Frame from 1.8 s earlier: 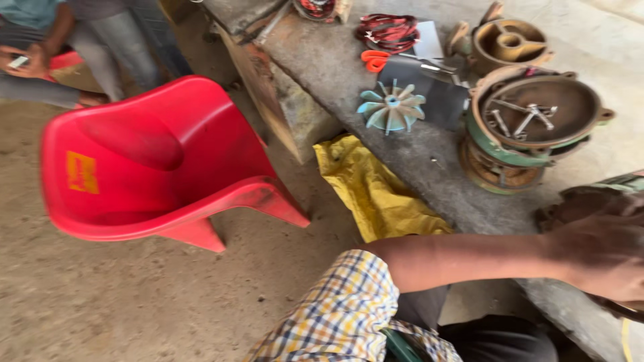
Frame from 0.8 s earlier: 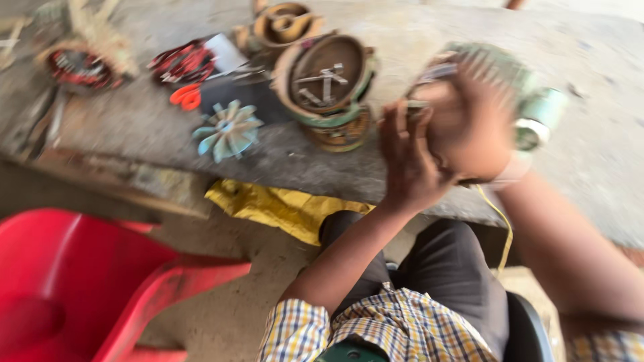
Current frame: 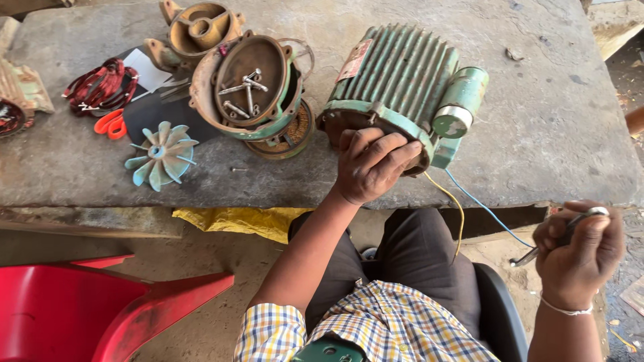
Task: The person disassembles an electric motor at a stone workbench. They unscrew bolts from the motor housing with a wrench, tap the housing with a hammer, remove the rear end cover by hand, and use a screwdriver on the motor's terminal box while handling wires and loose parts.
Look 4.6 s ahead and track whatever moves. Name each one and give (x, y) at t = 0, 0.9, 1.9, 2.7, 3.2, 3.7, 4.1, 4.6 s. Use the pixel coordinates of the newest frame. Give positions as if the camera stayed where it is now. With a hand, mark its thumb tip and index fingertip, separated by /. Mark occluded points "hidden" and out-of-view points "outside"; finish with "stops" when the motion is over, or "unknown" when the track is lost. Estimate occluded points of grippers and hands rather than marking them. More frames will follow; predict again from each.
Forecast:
green finned electric motor: (395, 93) (395, 93) (395, 93) (395, 93) (395, 93) (395, 93) (395, 93) (414, 110)
steel ring wrench: (558, 237) (423, 206) (483, 206) (516, 228) (578, 270) (597, 281) (598, 278) (619, 222)
left hand: (409, 153)/(418, 145) (403, 178)/(404, 168) (399, 177)/(397, 173) (401, 197)/(394, 182) (417, 174)/(404, 159) (446, 188)/(415, 187) (440, 181)/(422, 182) (349, 174)/(329, 149)
right hand: (598, 221)/(565, 222) (430, 232)/(433, 218) (511, 226)/(508, 213) (509, 236)/(494, 216) (603, 250)/(582, 240) (616, 266)/(594, 258) (622, 262)/(598, 257) (621, 228)/(607, 221)

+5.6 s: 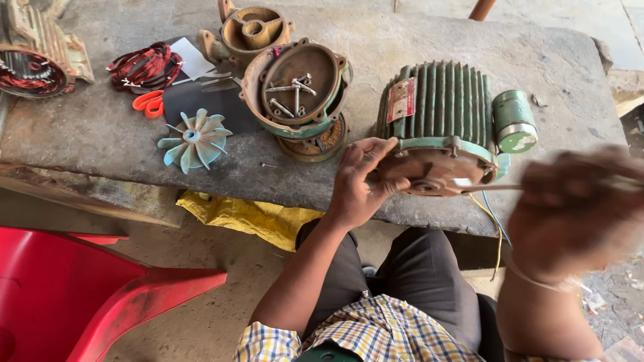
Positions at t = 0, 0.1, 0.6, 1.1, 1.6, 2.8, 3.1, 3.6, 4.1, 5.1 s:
steel ring wrench: (548, 186) (525, 161) (459, 153) (441, 139) (427, 129) (447, 149) (446, 139) (443, 135) (437, 136) (340, 170)
left hand: (403, 183)/(390, 139) (400, 183)/(390, 144) (385, 161)/(379, 139) (381, 156)/(377, 138) (378, 156)/(370, 136) (379, 157)/(375, 134) (381, 153)/(377, 130) (379, 151)/(380, 129) (380, 152)/(377, 131) (385, 163)/(366, 134)
right hand: (629, 200)/(591, 185) (581, 179)/(529, 169) (562, 158)/(510, 149) (554, 99)/(496, 135) (523, 70)/(482, 112) (562, 138)/(478, 166) (551, 118)/(488, 139) (602, 104)/(491, 131) (547, 99)/(483, 137) (280, 190)/(299, 176)

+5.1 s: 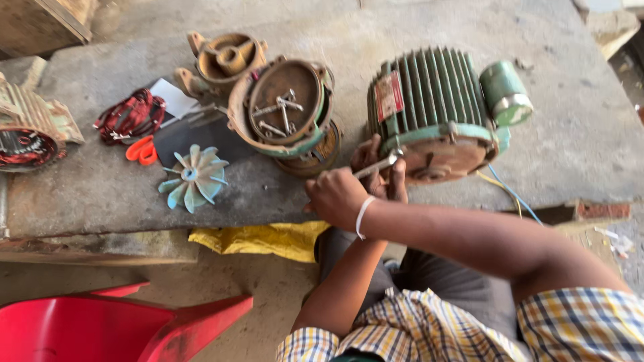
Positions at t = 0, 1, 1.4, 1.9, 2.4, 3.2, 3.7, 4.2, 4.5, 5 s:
steel ring wrench: (357, 175) (492, 142) (482, 125) (362, 172) (505, 149) (492, 155) (467, 162) (457, 95) (378, 178) (376, 175)
left hand: (402, 161)/(378, 136) (413, 155)/(406, 138) (413, 152)/(406, 136) (416, 195)/(396, 176) (409, 184)/(397, 155) (414, 152)/(410, 138) (415, 151)/(415, 136) (405, 156)/(399, 144) (426, 254)/(430, 243) (379, 198)/(384, 186)
right hand: (304, 206)/(319, 188) (612, 132)/(543, 144) (600, 88)/(529, 114) (300, 198)/(323, 187) (582, 113)/(510, 141) (602, 151)/(542, 155) (513, 168)/(498, 164) (450, 118)/(449, 99) (348, 214)/(351, 213) (350, 218)/(345, 211)

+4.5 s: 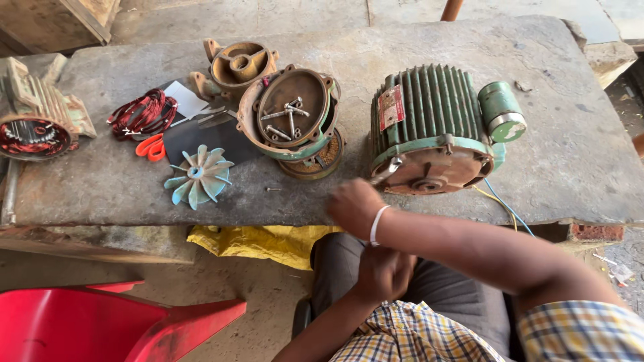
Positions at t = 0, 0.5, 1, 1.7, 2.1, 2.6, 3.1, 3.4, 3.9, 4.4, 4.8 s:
steel ring wrench: (372, 183) (372, 180) (386, 191) (640, 178) (570, 170) (546, 170) (535, 176) (532, 179) (533, 154) (533, 134) (554, 112)
left hand: (413, 256)/(417, 245) (368, 195)/(373, 184) (385, 210)/(389, 201) (425, 159)/(427, 148) (419, 159)/(430, 149) (422, 159)/(425, 151) (413, 163)/(426, 151) (417, 166)/(430, 153) (418, 166)/(428, 155) (416, 159)/(417, 152) (422, 157)/(427, 148)
right hand: (342, 215)/(345, 215) (344, 219)/(339, 212) (345, 203)/(350, 192) outside (637, 177)/(610, 176) (591, 176)/(579, 172) (551, 176)/(539, 179) (552, 179)/(533, 177) (529, 144)/(517, 144) (530, 145)/(531, 134) (518, 170)/(521, 154)

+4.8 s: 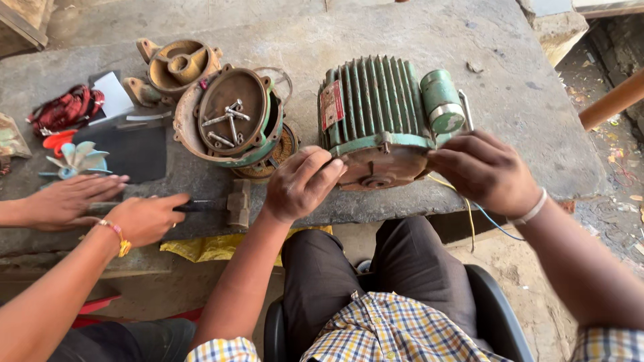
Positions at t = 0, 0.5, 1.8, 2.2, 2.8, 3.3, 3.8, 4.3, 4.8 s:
green finned electric motor: (376, 119) (376, 119) (376, 119) (376, 119) (376, 119) (395, 110) (391, 105) (398, 105) (392, 107)
stack of rusty round motor covers holding bolts: (229, 121) (229, 121) (229, 121) (229, 121) (229, 121) (229, 121) (229, 121) (229, 121) (238, 107)
left hand: (342, 168)/(341, 160) (341, 168)/(345, 156) (354, 166)/(339, 160) (360, 167)/(337, 161) (401, 194)/(401, 191) (354, 132)/(357, 121) (321, 102)/(318, 85) (322, 160)/(330, 152) (316, 125)/(328, 113)
right hand: (440, 173)/(439, 157) (458, 153)/(430, 148) (452, 159)/(429, 151) (453, 145)/(438, 139) (490, 131)/(497, 113) (447, 27)/(400, 48) (461, 75)/(421, 75) (460, 85)/(426, 83) (452, 82)/(422, 81)

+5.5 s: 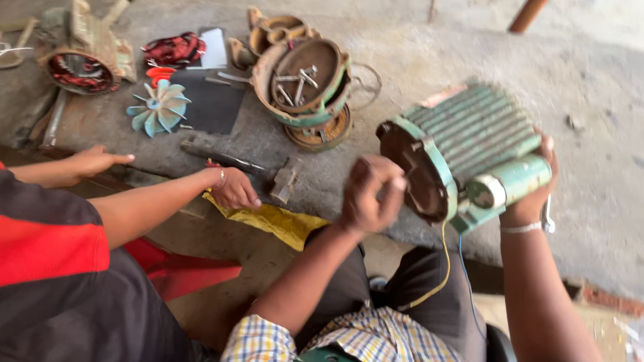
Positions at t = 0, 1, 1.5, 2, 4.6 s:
green finned electric motor: (463, 151) (471, 158) (469, 159) (456, 164) hidden
left hand: (399, 179)/(397, 171) (437, 190)/(430, 202) (433, 206)/(424, 187) (431, 203)/(423, 203) (384, 191)/(382, 188)
right hand: (550, 144)/(527, 131) (564, 167)/(539, 149) (558, 167)/(533, 148) (550, 170)/(529, 153) unknown

